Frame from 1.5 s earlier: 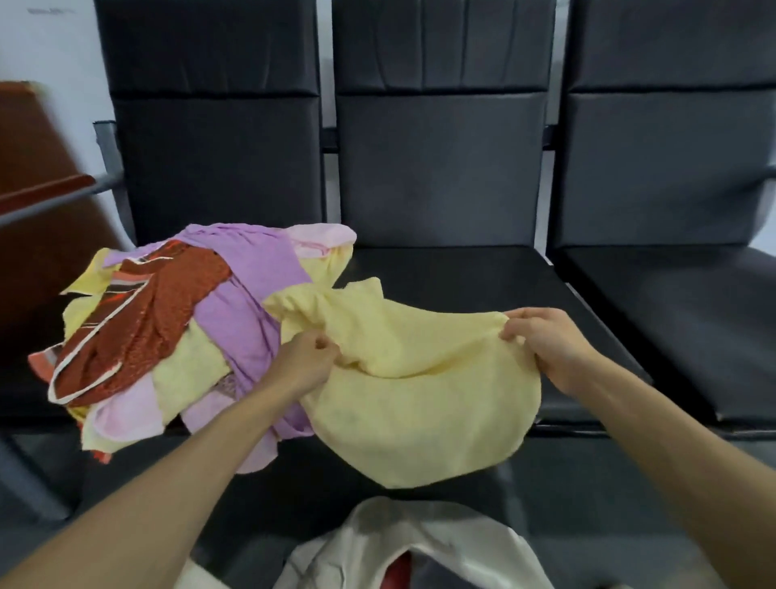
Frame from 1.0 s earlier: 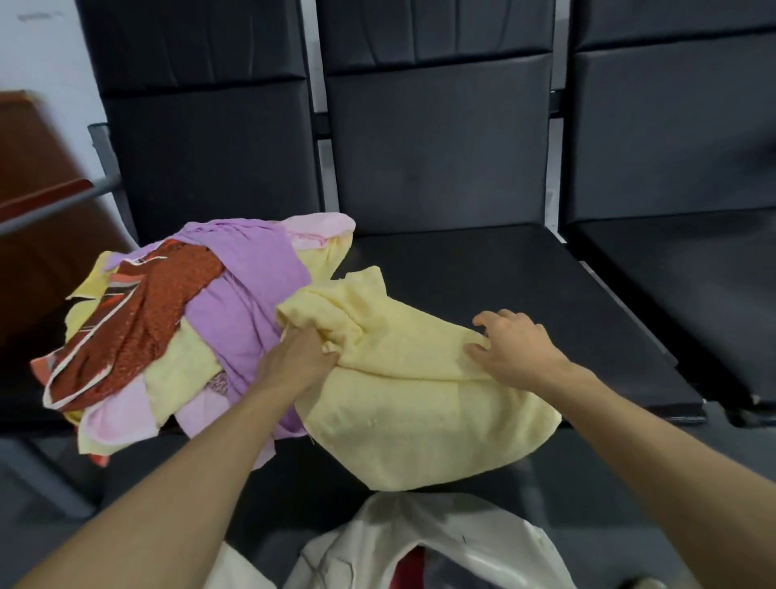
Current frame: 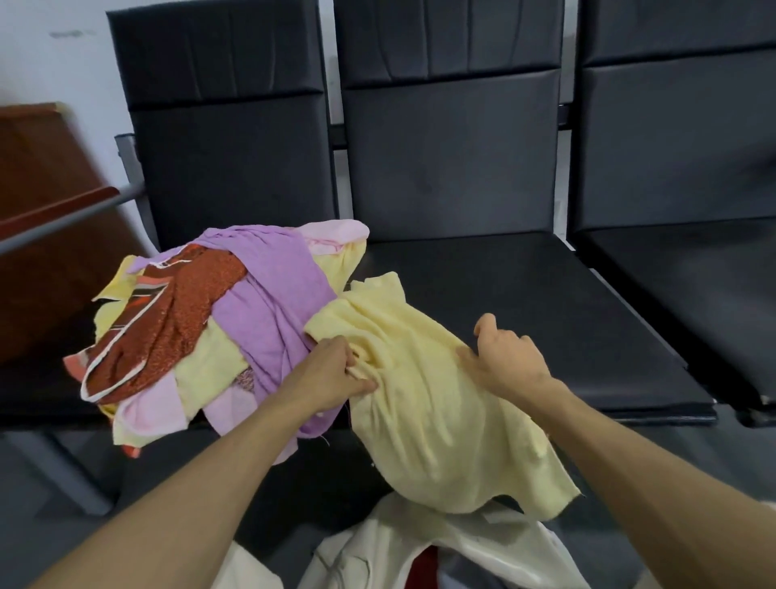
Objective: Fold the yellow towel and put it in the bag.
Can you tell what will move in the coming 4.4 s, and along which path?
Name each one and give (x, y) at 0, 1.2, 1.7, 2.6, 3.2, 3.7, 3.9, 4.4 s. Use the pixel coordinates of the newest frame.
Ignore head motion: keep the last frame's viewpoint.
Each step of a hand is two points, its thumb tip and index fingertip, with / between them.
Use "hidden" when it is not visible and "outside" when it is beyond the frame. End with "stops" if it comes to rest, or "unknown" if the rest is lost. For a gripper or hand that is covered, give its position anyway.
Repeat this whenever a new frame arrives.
yellow towel: (424, 395) (487, 417) (463, 412) (439, 420) (437, 405) (444, 451) (465, 476) (440, 372)
left hand: (374, 382)/(352, 363) (393, 418)/(404, 413) (337, 362)/(357, 350) (291, 316)/(289, 312) (284, 328)/(288, 323) (332, 320)/(346, 330) (318, 307)/(333, 309) (271, 292)/(276, 296)
right hand: (464, 339)/(480, 336) (583, 403)/(611, 405) (573, 320)/(570, 323) (594, 316)/(575, 293) (580, 313)/(574, 309) (547, 318)/(548, 327) (576, 274)/(568, 283) (605, 258)/(599, 253)

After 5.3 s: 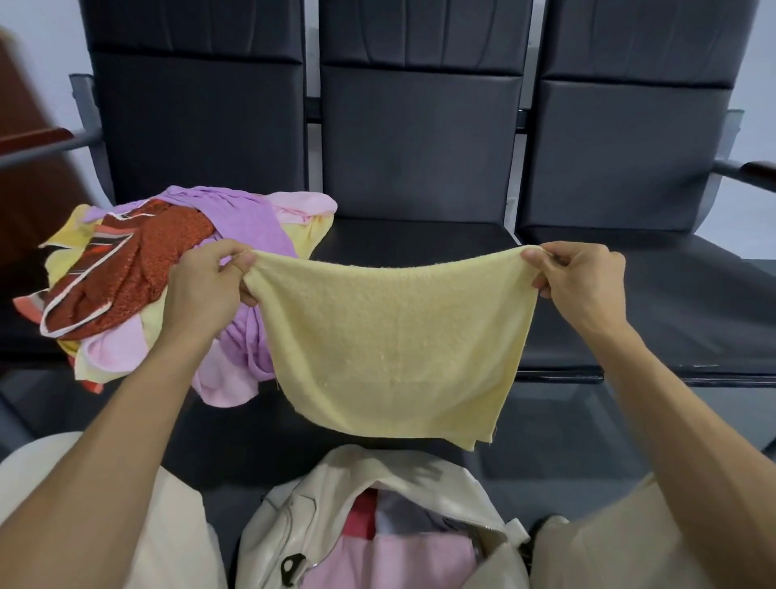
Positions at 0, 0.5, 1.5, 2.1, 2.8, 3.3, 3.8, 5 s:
yellow towel: (394, 346) (385, 367) (396, 357) (383, 369) (386, 356) (394, 354) (395, 361) (390, 369)
left hand: (248, 253)/(260, 260) (253, 260)/(256, 256) (254, 261)/(251, 249) (253, 265)/(249, 255) (248, 242)/(242, 249) (251, 248)/(256, 255) (319, 268)/(321, 276) (260, 260)/(261, 260)
right hand: (529, 244)/(525, 262) (519, 263)/(533, 289) (524, 248)/(522, 272) (522, 268)/(523, 256) (550, 254)/(529, 259) (545, 242)/(532, 253) (479, 317)/(487, 314) (496, 296)/(489, 298)

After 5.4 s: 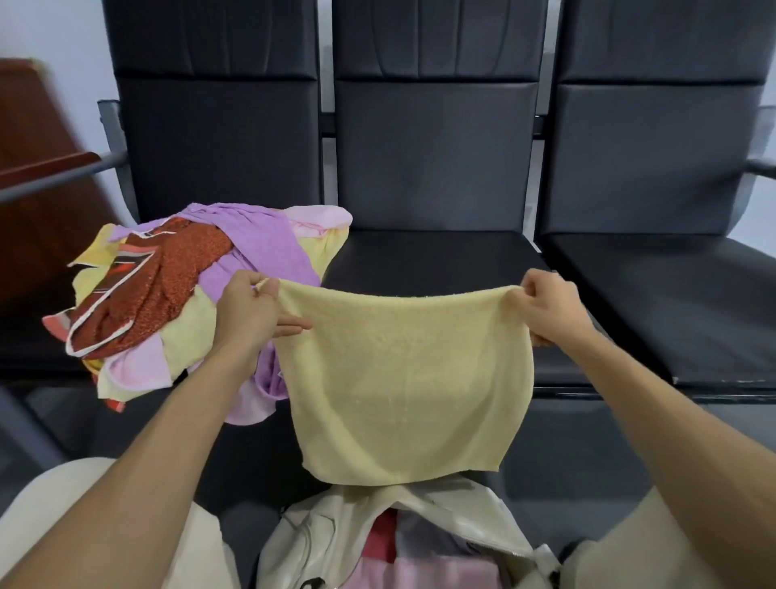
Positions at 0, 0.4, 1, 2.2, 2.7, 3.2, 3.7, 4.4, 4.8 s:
yellow towel: (406, 383) (419, 331) (431, 377) (429, 351) (412, 322) (429, 324) (425, 326) (421, 335) (426, 344)
left hand: (266, 277)/(269, 273) (316, 261)/(321, 255) (366, 355)/(367, 354) (357, 343)/(354, 343) (348, 322)/(346, 322) (337, 334)/(340, 333) (345, 320)/(340, 335) (335, 335)/(319, 321) (331, 312)/(321, 308)
right hand: (523, 296)/(527, 303) (538, 238)/(541, 253) (490, 354)/(478, 344) (532, 337)/(506, 339) (500, 314)/(478, 322) (546, 305)/(525, 305) (530, 320)/(521, 330) (504, 348)/(516, 337) (524, 356)/(519, 337)

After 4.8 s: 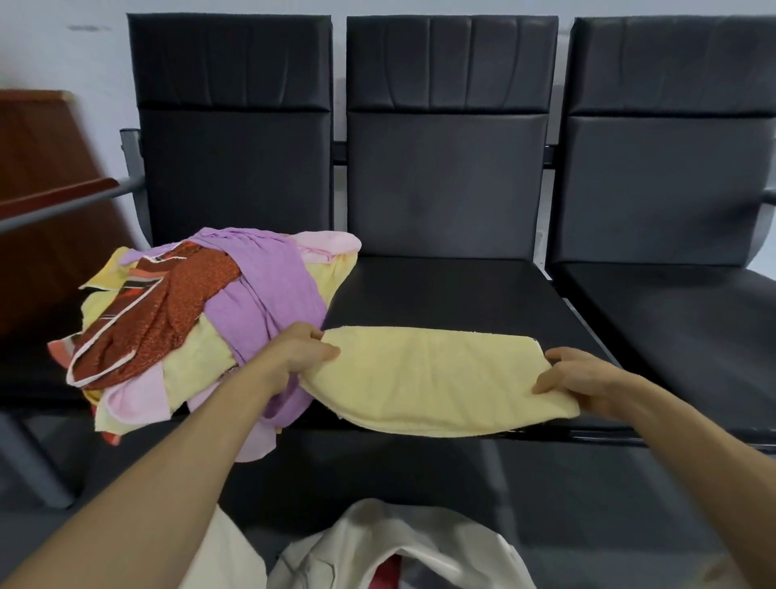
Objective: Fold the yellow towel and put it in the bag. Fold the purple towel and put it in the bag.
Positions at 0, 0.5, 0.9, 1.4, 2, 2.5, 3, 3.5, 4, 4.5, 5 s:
yellow towel: (434, 380) (467, 388) (455, 382) (399, 379) (423, 375) (419, 383) (396, 348) (428, 556) outside (445, 572) (449, 577)
left hand: (337, 345)/(327, 340) (382, 363)/(352, 361) (372, 334)/(371, 343) (368, 304)/(368, 293) (484, 350)/(488, 348) (361, 354)/(379, 354) (360, 356)/(371, 366) (368, 558)/(377, 546) outside (403, 548)/(398, 519) (405, 557)/(412, 567)
right hand: (538, 397)/(533, 375) (570, 365)/(580, 369) (536, 360)/(548, 363) (455, 352)/(453, 363) (493, 333)/(468, 367) (450, 334)/(451, 347) (422, 298)/(405, 307) (461, 508)/(451, 513) outside (485, 540)/(479, 527) (498, 542)/(506, 550)

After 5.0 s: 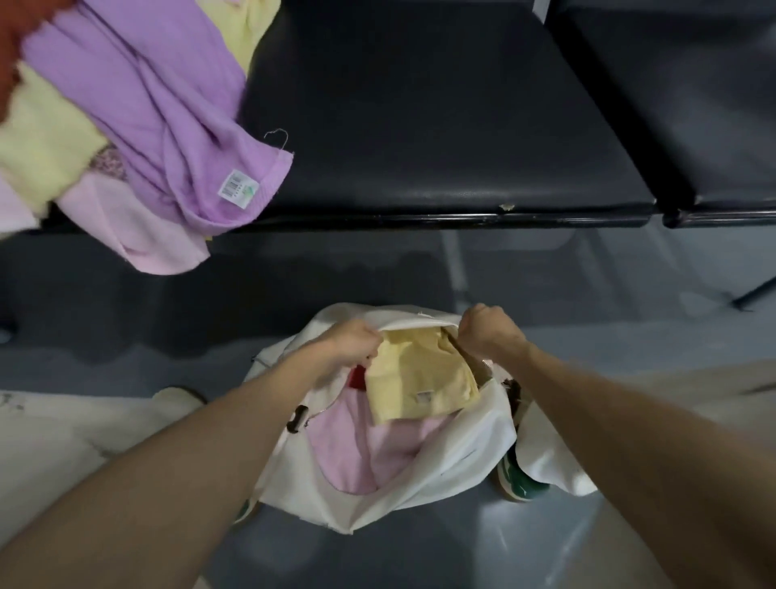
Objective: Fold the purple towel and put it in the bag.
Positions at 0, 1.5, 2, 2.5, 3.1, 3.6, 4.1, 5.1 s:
purple towel: (194, 97) (134, 58) (308, 41) (384, 112) (335, 116) (386, 134) (355, 147) (340, 164)
left hand: (374, 345)/(381, 353) (48, 91)/(80, 80) (291, 63)/(314, 58) (406, 161)/(412, 123) (326, 152)/(339, 121) (347, 158)/(358, 150) (322, 129)/(309, 140) (287, 172)/(284, 160)
right hand: (464, 326)/(470, 331) (239, 120)/(229, 122) (460, 28)/(467, 41) (552, 94)/(546, 128) (414, 157)/(380, 145) (491, 169)/(476, 186) (386, 140)/(408, 138) (387, 120)/(397, 136)

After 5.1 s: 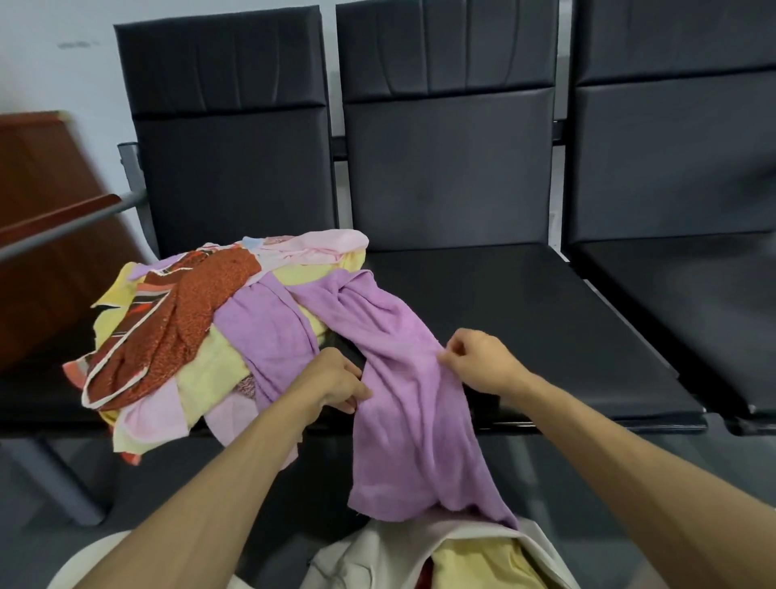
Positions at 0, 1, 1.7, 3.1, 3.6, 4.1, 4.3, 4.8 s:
purple towel: (406, 383) (456, 394) (435, 401) (429, 397) (474, 455) (472, 427) (456, 377) (453, 419)
left hand: (367, 391)/(365, 380) (383, 327)/(382, 328) (300, 304)/(302, 324) (287, 293)/(294, 306) (381, 357)/(400, 374) (317, 292)/(327, 296) (322, 290)/(317, 293) (309, 284)/(312, 293)
right hand: (442, 350)/(450, 362) (564, 323)/(545, 316) (576, 317)/(560, 292) (561, 303)/(568, 328) (548, 319)/(538, 330) (601, 272)/(619, 312) (599, 269)/(613, 304) (613, 272)/(596, 290)

